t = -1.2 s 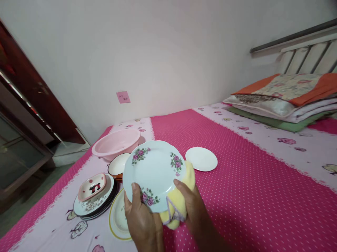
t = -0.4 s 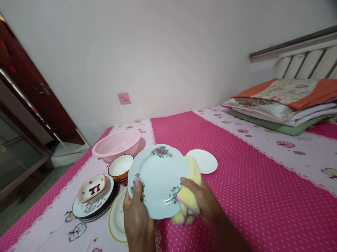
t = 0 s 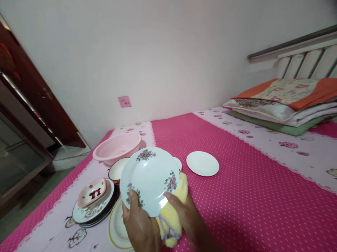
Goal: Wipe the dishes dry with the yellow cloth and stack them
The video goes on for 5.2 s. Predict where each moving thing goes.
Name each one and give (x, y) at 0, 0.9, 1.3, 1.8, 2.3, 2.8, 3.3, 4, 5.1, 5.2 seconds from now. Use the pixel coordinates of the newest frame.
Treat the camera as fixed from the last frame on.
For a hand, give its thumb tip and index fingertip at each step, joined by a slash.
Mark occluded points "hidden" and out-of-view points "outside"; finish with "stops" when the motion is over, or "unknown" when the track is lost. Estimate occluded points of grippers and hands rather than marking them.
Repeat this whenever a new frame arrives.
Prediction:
white plate with purple flowers: (150, 181) (213, 164) (211, 165) (209, 164) (206, 163) stops
yellow cloth: (173, 213) (225, 191) (222, 190) (221, 188) (237, 189) (241, 173) (214, 186) (197, 210) (190, 194) (189, 198)
left hand: (133, 189)/(128, 183) (180, 183)/(180, 182) (180, 184)/(180, 183) (175, 185)/(178, 184) (171, 185)/(174, 182) (171, 186)/(174, 183) (175, 185)/(176, 185) (186, 186)/(187, 199) (183, 193)/(180, 187) (181, 191)/(181, 187)
right hand: (166, 192)/(166, 183) (225, 173)/(225, 175) (222, 173)/(222, 176) (220, 170)/(220, 174) (234, 174)/(234, 178) (246, 165)/(243, 163) (218, 176)/(213, 172) (200, 197)/(196, 195) (200, 187)/(200, 187) (199, 193)/(196, 188)

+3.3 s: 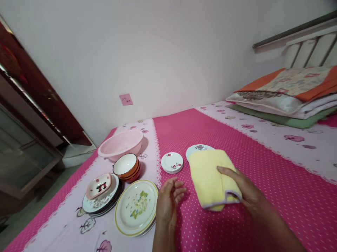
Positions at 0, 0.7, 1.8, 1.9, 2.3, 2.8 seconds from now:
yellow cloth: (212, 178) (197, 202) (190, 187) (189, 190) (195, 194) (215, 219)
left hand: (175, 178)/(176, 178) (185, 179)/(187, 191) (183, 186)/(181, 181) (181, 184)/(181, 181) (190, 184)/(188, 180) (205, 229)/(212, 207)
right hand: (217, 169)/(212, 166) (200, 190)/(197, 188) (199, 180)/(200, 180) (198, 186)/(196, 181) (203, 191)/(197, 187) (189, 172)/(185, 175)

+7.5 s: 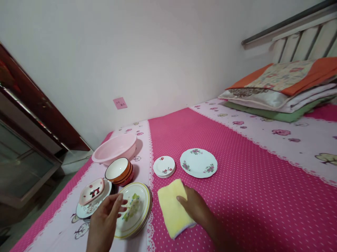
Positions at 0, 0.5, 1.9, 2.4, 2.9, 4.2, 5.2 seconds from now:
yellow cloth: (175, 207) (174, 206) (174, 206) (175, 206) hidden (166, 192) (166, 195)
yellow-rimmed plate with green leaf pattern: (131, 209) (128, 209) hidden (140, 167) (160, 185) (176, 185) (177, 185)
left hand: (123, 196)/(121, 198) (119, 216)/(107, 224) unknown

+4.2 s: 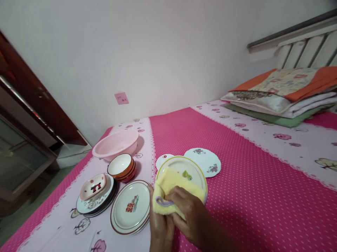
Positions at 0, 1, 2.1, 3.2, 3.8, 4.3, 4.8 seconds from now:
yellow cloth: (174, 190) (174, 192) (174, 193) (172, 197) (198, 168) (190, 182) (178, 184)
yellow-rimmed plate with green leaf pattern: (182, 183) (182, 183) (184, 183) (181, 185) (195, 203) (172, 185) (176, 191)
left hand: (156, 186)/(166, 177) (156, 187)/(168, 178) (161, 186)/(170, 178) (159, 185)/(172, 179) (182, 191)/(185, 182) (157, 187)/(163, 178) unknown
right hand: (176, 211)/(165, 206) (173, 209)/(163, 204) (176, 212)/(165, 206) (177, 216)/(167, 208) (198, 180)/(188, 170) (196, 194)/(184, 185) (175, 192)/(167, 187)

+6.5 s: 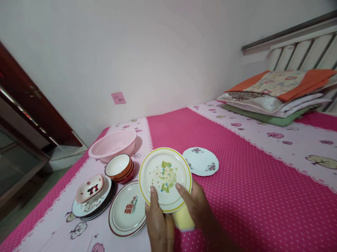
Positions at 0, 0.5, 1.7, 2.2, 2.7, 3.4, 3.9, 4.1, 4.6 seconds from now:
yellow cloth: (184, 218) (174, 182) (194, 172) (169, 193) (172, 190) (191, 175) (162, 202) (167, 192) (194, 178)
yellow-rimmed plate with green leaf pattern: (165, 180) (152, 190) (177, 187) (158, 183) (184, 181) (175, 185) (164, 183) (177, 180) (186, 195)
left hand: (156, 186)/(155, 178) (150, 189)/(151, 177) (174, 200)/(173, 181) (133, 193)/(148, 177) (161, 194)/(168, 187) (148, 190)/(163, 175) (136, 194)/(159, 184) (152, 191)/(162, 180) (165, 192)/(179, 182)
right hand: (177, 181)/(173, 172) (172, 199)/(159, 186) (192, 173)/(192, 156) (180, 215)/(170, 205) (167, 206)/(159, 198) (190, 176)/(188, 158) (164, 222)/(150, 210) (170, 207)/(155, 193) (196, 175)/(190, 160)

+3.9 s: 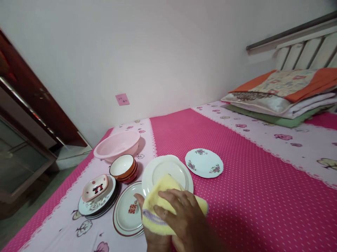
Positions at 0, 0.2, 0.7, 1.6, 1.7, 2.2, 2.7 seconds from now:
yellow cloth: (166, 203) (171, 193) (198, 179) (167, 202) (171, 196) (216, 212) (225, 213)
yellow-rimmed plate with green leaf pattern: (167, 184) (180, 181) (190, 197) (171, 185) (175, 184) (192, 184) (192, 185)
left hand: (140, 194)/(163, 185) (156, 192)/(166, 180) (168, 193)/(183, 183) (156, 190)/(162, 183) (163, 187)/(169, 179) (199, 198)/(195, 177) (203, 206)/(197, 178)
right hand: (168, 223)/(154, 210) (174, 208)/(159, 194) (201, 177)/(194, 161) (164, 218)/(160, 213) (177, 202)/(169, 193) (197, 185)/(202, 183) (207, 175)/(204, 176)

